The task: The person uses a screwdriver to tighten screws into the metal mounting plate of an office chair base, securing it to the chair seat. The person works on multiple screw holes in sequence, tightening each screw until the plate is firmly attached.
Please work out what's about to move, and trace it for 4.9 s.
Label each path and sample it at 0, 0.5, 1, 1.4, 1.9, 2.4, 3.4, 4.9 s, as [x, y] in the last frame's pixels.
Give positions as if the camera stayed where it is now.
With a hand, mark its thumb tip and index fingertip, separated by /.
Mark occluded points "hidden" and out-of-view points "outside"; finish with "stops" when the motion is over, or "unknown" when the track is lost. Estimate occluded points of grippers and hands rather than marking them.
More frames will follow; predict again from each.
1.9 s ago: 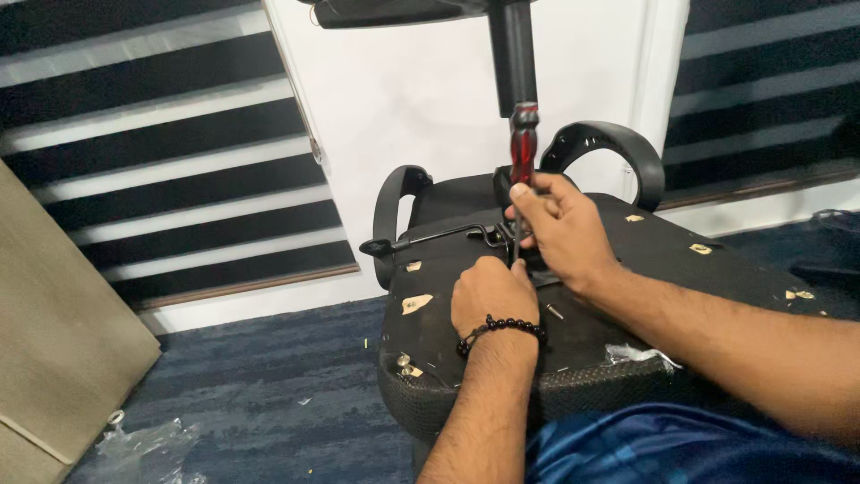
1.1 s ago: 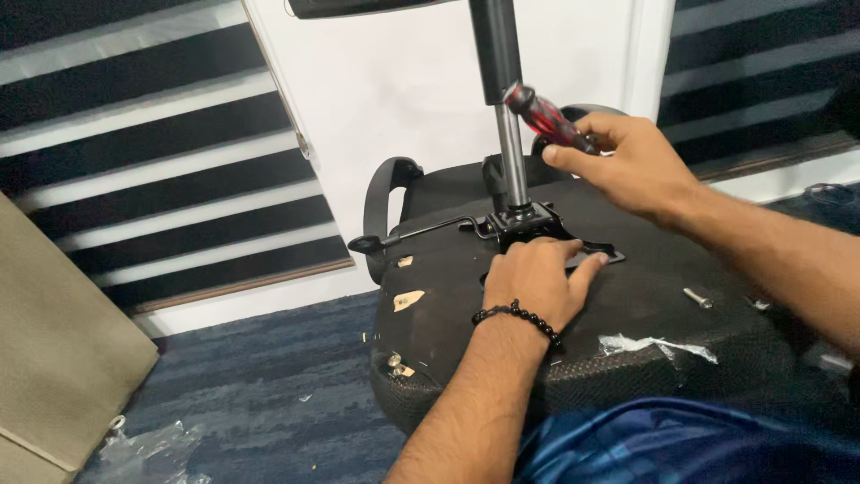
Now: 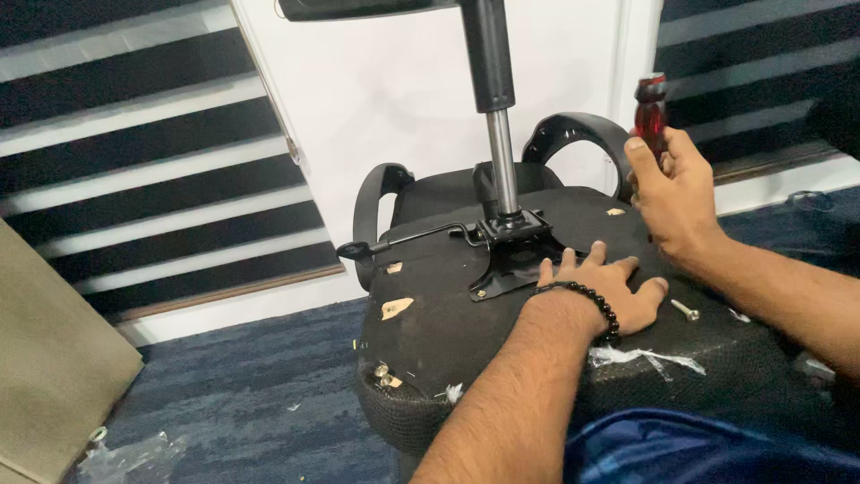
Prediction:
red and black screwdriver: [652, 141] [612, 178] [611, 180] [610, 183] [578, 241] [576, 240] [634, 181] [627, 184]
left hand: [657, 286]/[631, 259] [606, 287]/[581, 271] [590, 268]/[577, 257] [579, 279]/[575, 268] [570, 274]/[569, 264] [575, 273]/[572, 266] [580, 237]/[583, 226] [611, 265]/[612, 258]
right hand: [630, 144]/[630, 140] [587, 186]/[600, 164] [589, 190]/[603, 169] [586, 196]/[601, 176] [573, 259]/[576, 243] [580, 258]/[585, 250] [603, 172]/[614, 196] [592, 179]/[607, 213]

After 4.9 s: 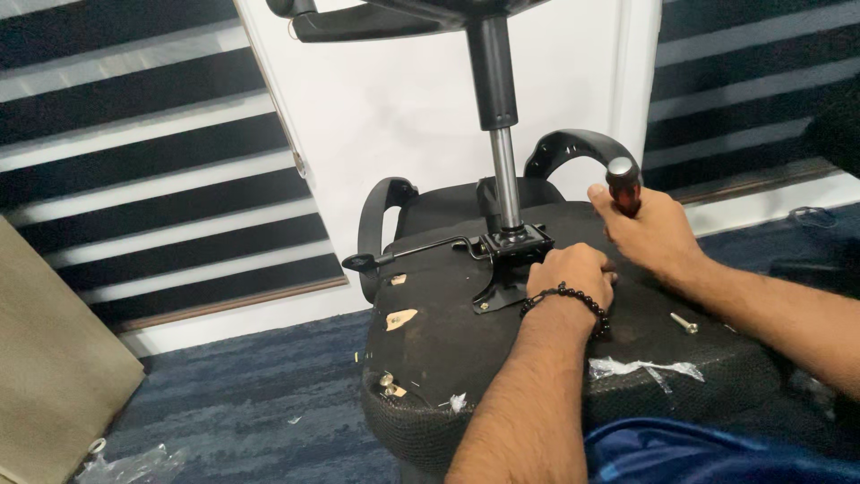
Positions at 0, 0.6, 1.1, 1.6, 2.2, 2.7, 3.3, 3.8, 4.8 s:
red and black screwdriver: [628, 199] [626, 173] [647, 160] [604, 169] [589, 178] [572, 184] [576, 181] [586, 179] [574, 182]
left hand: [612, 278]/[613, 271] [606, 276]/[603, 269] stops
right hand: [593, 194]/[608, 227] [612, 169]/[608, 172] [645, 147]/[619, 149] [608, 184]/[582, 189] [596, 212]/[578, 224] [584, 220]/[574, 229] [585, 220]/[585, 230] [589, 221]/[584, 231] [584, 227]/[588, 231]

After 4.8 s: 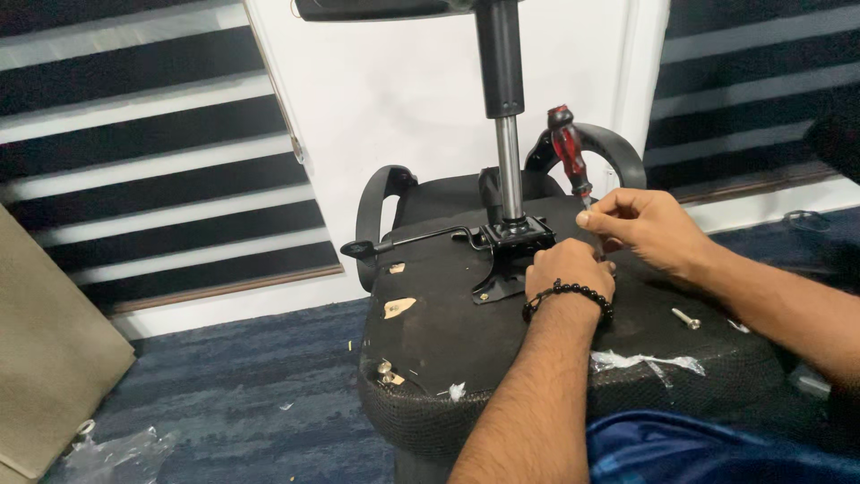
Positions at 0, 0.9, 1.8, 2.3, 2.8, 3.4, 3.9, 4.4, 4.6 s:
red and black screwdriver: [576, 176] [595, 171] [595, 170] [594, 170] [585, 172] [575, 177] [594, 171] stops

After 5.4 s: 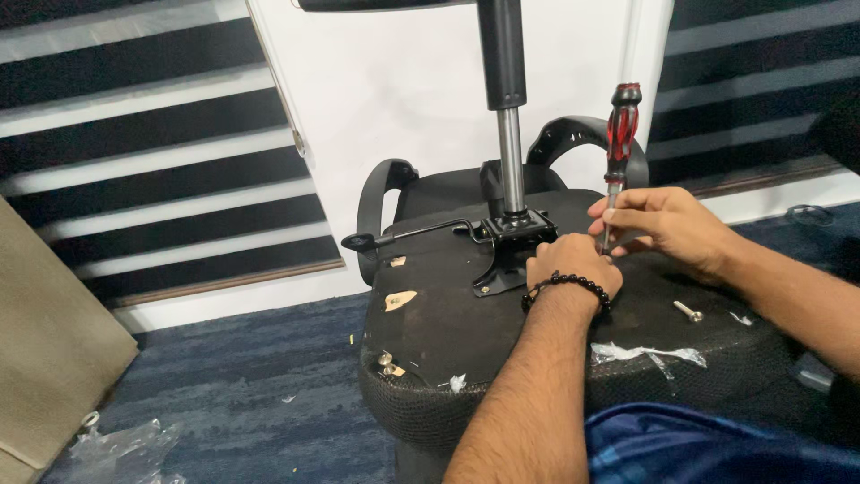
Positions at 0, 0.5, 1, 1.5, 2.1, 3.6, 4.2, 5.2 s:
red and black screwdriver: [617, 160] [601, 163] [595, 166] [623, 160] [604, 162] stops

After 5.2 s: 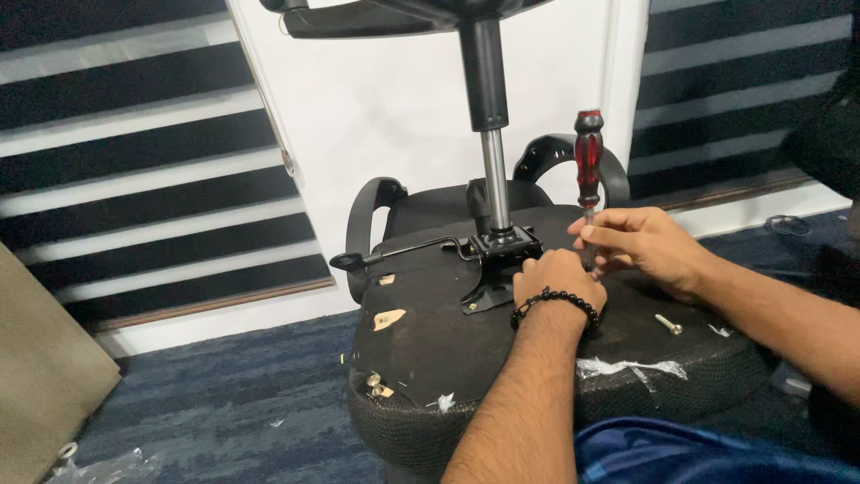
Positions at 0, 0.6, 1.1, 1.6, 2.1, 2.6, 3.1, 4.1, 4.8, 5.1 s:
right hand: [585, 232]/[570, 235] [581, 238]/[592, 246] [586, 232]/[570, 232] [584, 234]/[575, 241] stops

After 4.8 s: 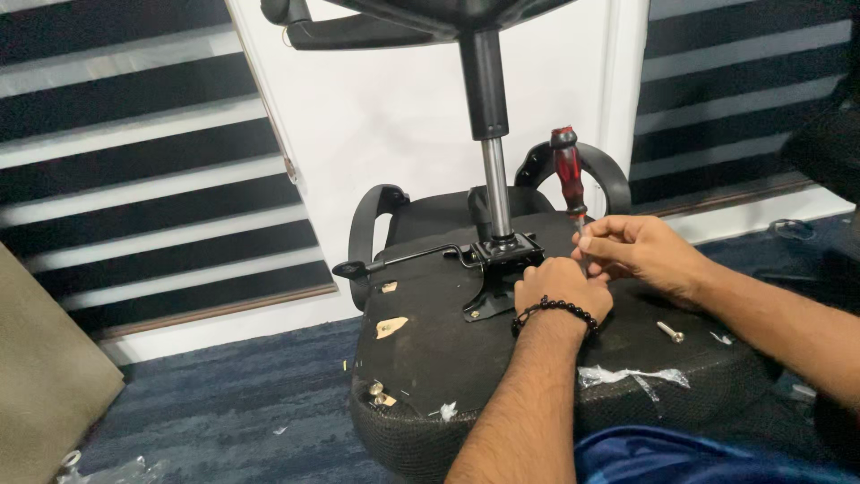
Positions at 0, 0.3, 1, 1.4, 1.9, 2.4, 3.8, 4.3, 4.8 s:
right hand: [585, 242]/[578, 248] [583, 246]/[581, 251] [580, 248]/[572, 246] [578, 252]/[569, 250] [581, 248]/[571, 246] [581, 248]/[580, 252] [720, 149]/[698, 151] [593, 248]/[578, 233] [588, 257]/[574, 259]

